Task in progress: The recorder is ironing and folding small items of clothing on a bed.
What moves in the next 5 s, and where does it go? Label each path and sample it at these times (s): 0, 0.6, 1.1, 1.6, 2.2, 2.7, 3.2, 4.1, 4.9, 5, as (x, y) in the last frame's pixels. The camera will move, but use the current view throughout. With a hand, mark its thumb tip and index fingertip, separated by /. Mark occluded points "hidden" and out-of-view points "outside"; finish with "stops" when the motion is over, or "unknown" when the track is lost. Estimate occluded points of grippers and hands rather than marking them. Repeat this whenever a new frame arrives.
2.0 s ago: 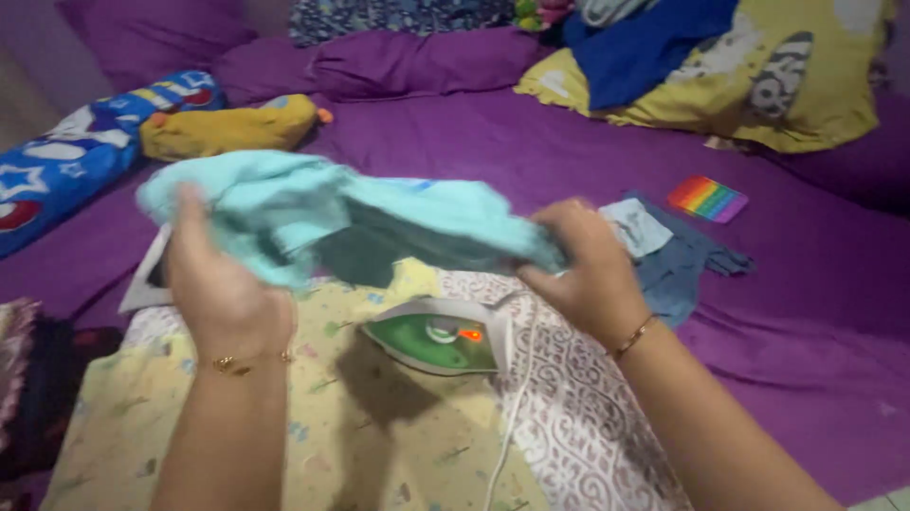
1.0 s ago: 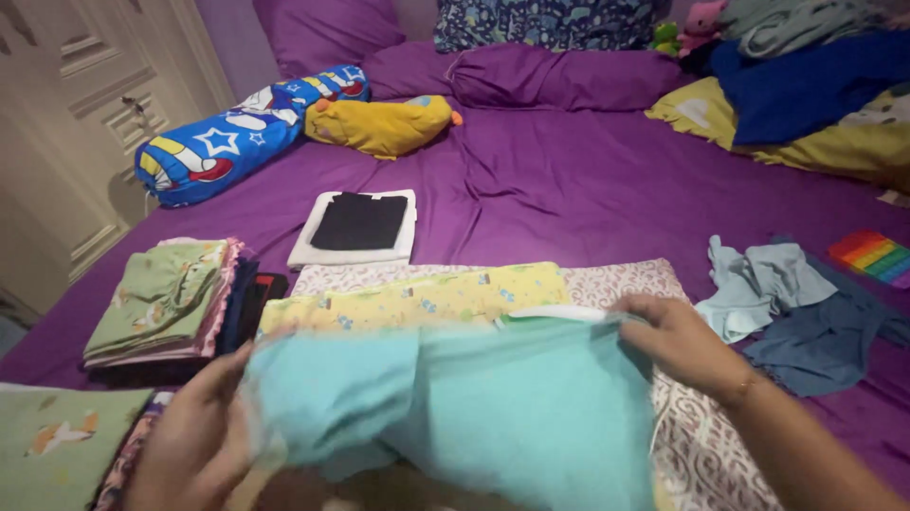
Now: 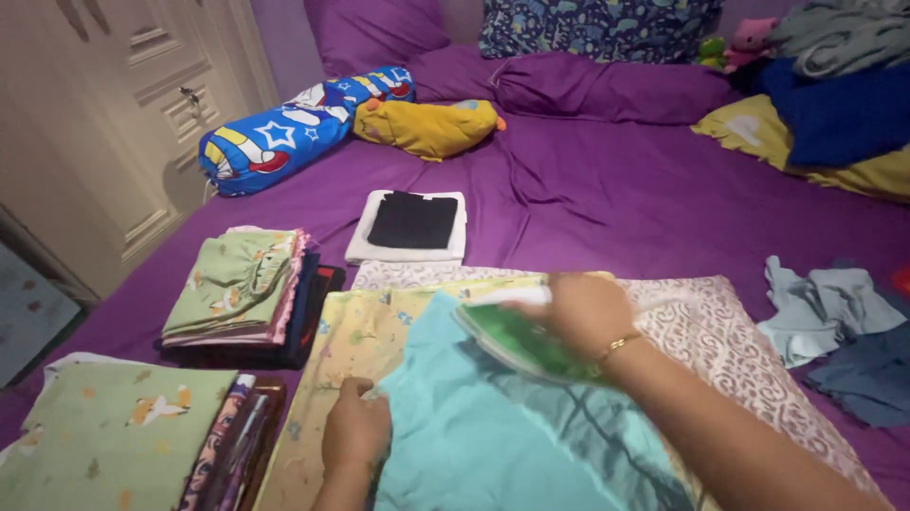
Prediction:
turquoise BabyBus T-shirt: (491, 433) (498, 405) (498, 405) (498, 405) (498, 405) (512, 357) (514, 339) (506, 412) stops
green and white iron: (537, 335) (383, 397) (516, 349) (428, 312) (691, 351) (723, 362) (723, 362) (711, 365) (457, 446) (519, 422)
left hand: (388, 396)/(358, 388) (269, 320)/(249, 324) (397, 356)/(376, 358) (377, 357)/(372, 368) (404, 349)/(379, 364) (390, 281)/(382, 275) (413, 367)/(392, 372) (401, 396)/(363, 412) (357, 488)/(346, 508) (356, 471)/(328, 474)
right hand: (506, 311)/(556, 303) (346, 395)/(395, 378) (492, 331)/(539, 329) (393, 297)/(435, 294) (661, 322)/(704, 328) (610, 287)/(611, 247) (626, 414)/(646, 397) (686, 318)/(729, 326) (446, 426)/(485, 396) (501, 395)/(541, 381)

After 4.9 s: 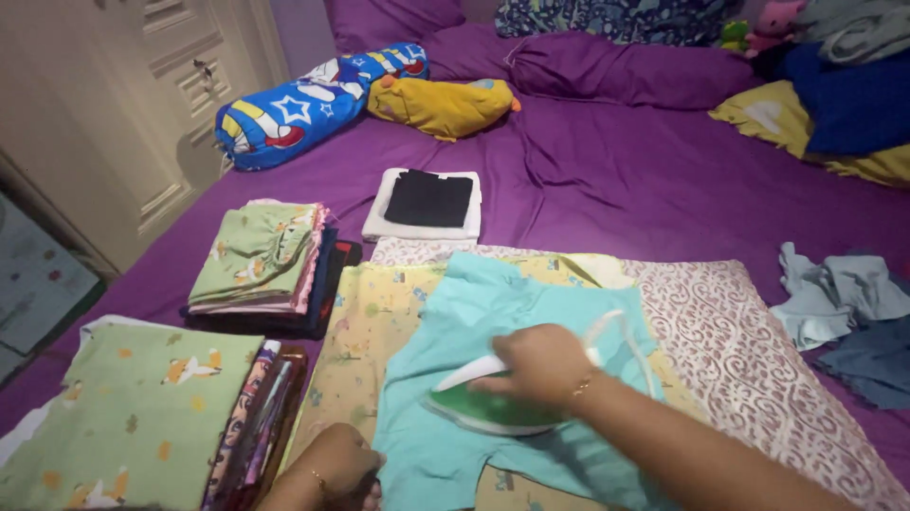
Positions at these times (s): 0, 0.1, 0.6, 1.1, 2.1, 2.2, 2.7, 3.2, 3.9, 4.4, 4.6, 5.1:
turquoise BabyBus T-shirt: (519, 383) (519, 383) (519, 383) (519, 383) (547, 355) (551, 353) (544, 342) stops
green and white iron: (505, 395) (561, 374) (472, 323) (443, 397) (638, 385) (580, 373) (455, 363) (451, 397) (678, 448) (547, 394) (539, 388) (670, 415)
left hand: (386, 454)/(376, 472) (385, 438)/(357, 441) (387, 349)/(384, 360) (319, 335)/(305, 320) (426, 358)/(387, 375) (424, 393)/(391, 399) (370, 420)/(362, 440) (350, 340)/(338, 360) (394, 336)/(384, 344) (383, 335)/(377, 348) (382, 335)/(376, 344) (376, 335)/(365, 344)
right hand: (477, 391)/(512, 365) (528, 364)/(566, 352) (445, 314)/(480, 309) (406, 391)/(447, 377) (609, 352)/(655, 351) (543, 351)/(592, 347) (419, 349)/(458, 330) (405, 400)/(442, 379) (657, 448)/(691, 420) (510, 381)/(557, 376) (496, 375)/(543, 371) (637, 414)/(678, 402)

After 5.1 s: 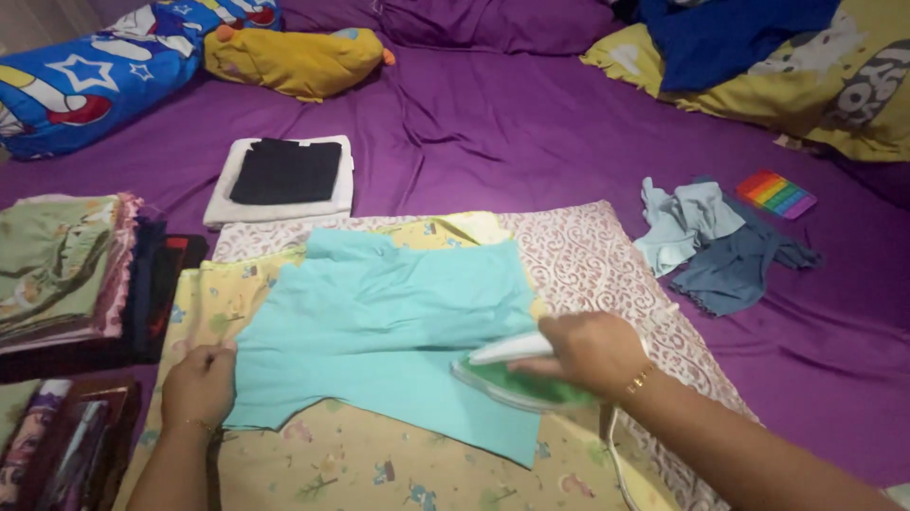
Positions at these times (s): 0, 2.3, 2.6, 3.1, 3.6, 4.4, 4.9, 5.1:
turquoise BabyBus T-shirt: (398, 334) (420, 385) (428, 353) (417, 317) (363, 190) (401, 349) stops
green and white iron: (537, 372) (589, 305) stops
left hand: (232, 344)/(225, 355) (249, 470)/(263, 468) (257, 386)/(263, 378) (236, 305)/(245, 321) (158, 221)/(165, 226) (259, 431)/(246, 437) (319, 415)/(285, 368) (331, 418)/(263, 369)
right hand: (512, 375)/(550, 351) (593, 423)/(582, 411) (564, 357)/(570, 342) (568, 320)/(559, 287) (574, 205)/(566, 192) (556, 380)/(549, 362) (498, 393)/(500, 339) (450, 433)/(485, 352)

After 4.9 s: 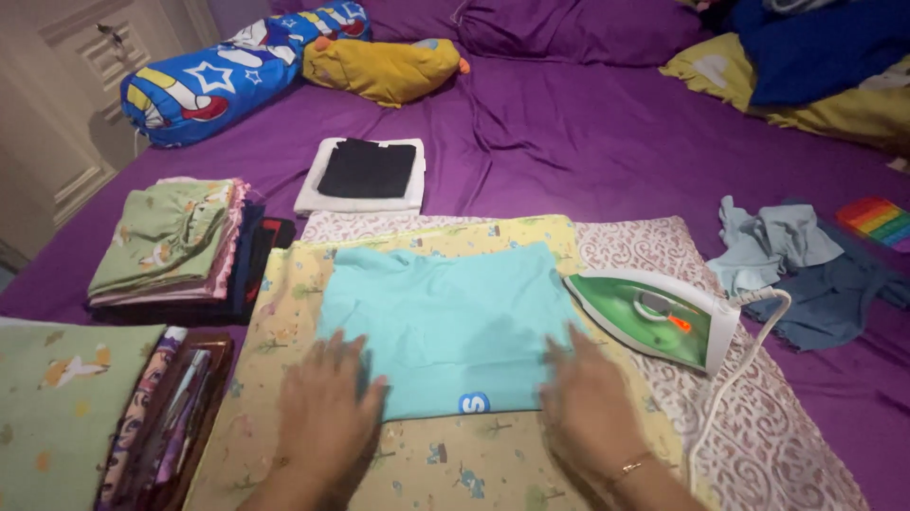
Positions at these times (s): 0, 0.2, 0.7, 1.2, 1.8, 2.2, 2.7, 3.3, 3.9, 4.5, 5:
green and white iron: (654, 317) (654, 317) (653, 314) (412, 354) (342, 385) (432, 397) (666, 328) (673, 313) stops
left hand: (378, 383)/(353, 336) (387, 390)/(333, 336) (317, 378)/(299, 347) (307, 378)/(296, 349) (216, 362)/(242, 344) (303, 354)/(318, 338) (382, 365)/(341, 326) (374, 231)/(372, 241) (337, 381)/(361, 362) (306, 302)/(298, 319) (342, 323)/(340, 300)
right hand: (547, 392)/(555, 340) (496, 423)/(537, 351) (630, 282)/(670, 276) (390, 337)/(435, 320) (314, 382)/(365, 352) (392, 391)/(440, 369) (633, 295)/(676, 300) (527, 269)/(525, 242) (580, 349)/(573, 313) (493, 330)/(543, 290) (615, 282)/(655, 266)

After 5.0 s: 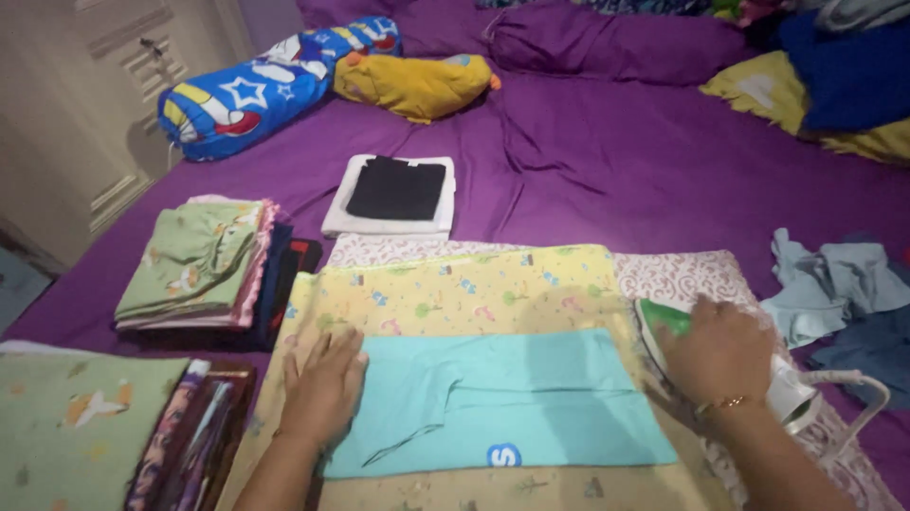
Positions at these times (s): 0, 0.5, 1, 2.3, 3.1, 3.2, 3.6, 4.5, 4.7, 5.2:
turquoise BabyBus T-shirt: (491, 402) (491, 402) (491, 402) (491, 402) (423, 402) (419, 401) (407, 410) (393, 414) stops
green and white iron: (711, 362) (586, 358) (381, 356) (664, 342) (670, 345) (671, 343) (665, 343) (384, 466) outside (449, 351)
left hand: (360, 361)/(359, 335) (254, 357)/(283, 339) (242, 359)/(277, 343) (598, 393)/(578, 376) (392, 371)/(391, 349) (385, 373)/(384, 356) (402, 387)/(357, 343) (252, 360)/(258, 335) (190, 343)/(232, 324) (403, 383)/(401, 377)
right hand: (652, 329)/(697, 313) (555, 314)/(600, 320) (340, 331)/(382, 323) (628, 293)/(670, 306) (632, 293)/(675, 303) (634, 293)/(676, 304) (632, 295)/(674, 306) (388, 427)/(439, 390) (289, 474)/(343, 430) (417, 315)/(457, 299)

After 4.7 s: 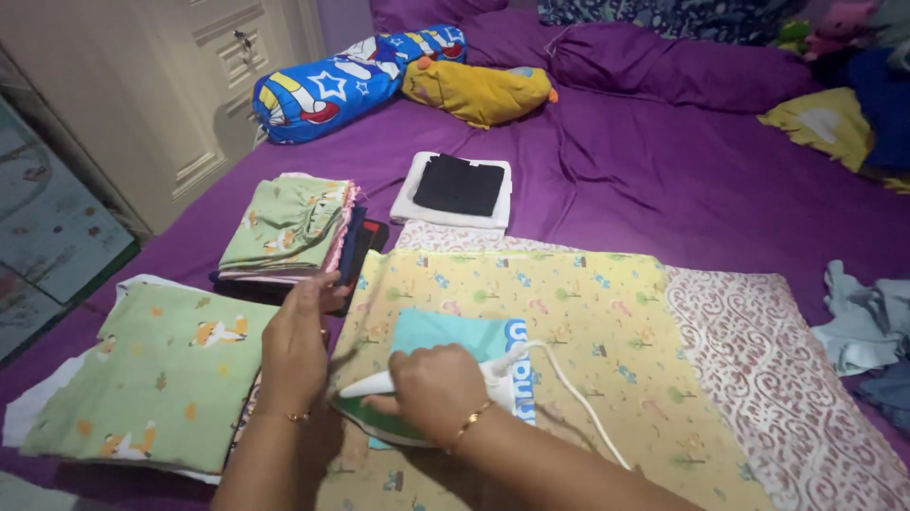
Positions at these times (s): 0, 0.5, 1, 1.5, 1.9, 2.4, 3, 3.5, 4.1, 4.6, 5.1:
turquoise BabyBus T-shirt: (458, 372) (458, 372) (458, 372) (458, 372) (458, 372) (475, 376) (481, 378) (582, 235) (527, 369) stops
green and white iron: (419, 405) (531, 319) (663, 328) (732, 331) (732, 331) (732, 331) (732, 331) (732, 331) (732, 331) (732, 331) (680, 271)
left hand: (311, 284)/(336, 277) (475, 349)/(470, 345) (526, 367)/(516, 332) (525, 368)/(516, 331) (531, 373)/(518, 329) (522, 332)/(512, 315) (530, 313)/(511, 312) (486, 267)/(471, 249) (453, 377)/(436, 367) (582, 418)/(560, 348) (500, 388)/(457, 333)
right hand: (372, 411)/(416, 384) (483, 295)/(519, 286) (604, 322)/(634, 303) (516, 432)/(521, 417) (512, 437)/(513, 407) (543, 438)/(548, 415) (532, 435)/(540, 424) (607, 337)/(614, 324) (518, 464)/(536, 402) (610, 334)/(656, 295) (599, 258)/(647, 268)

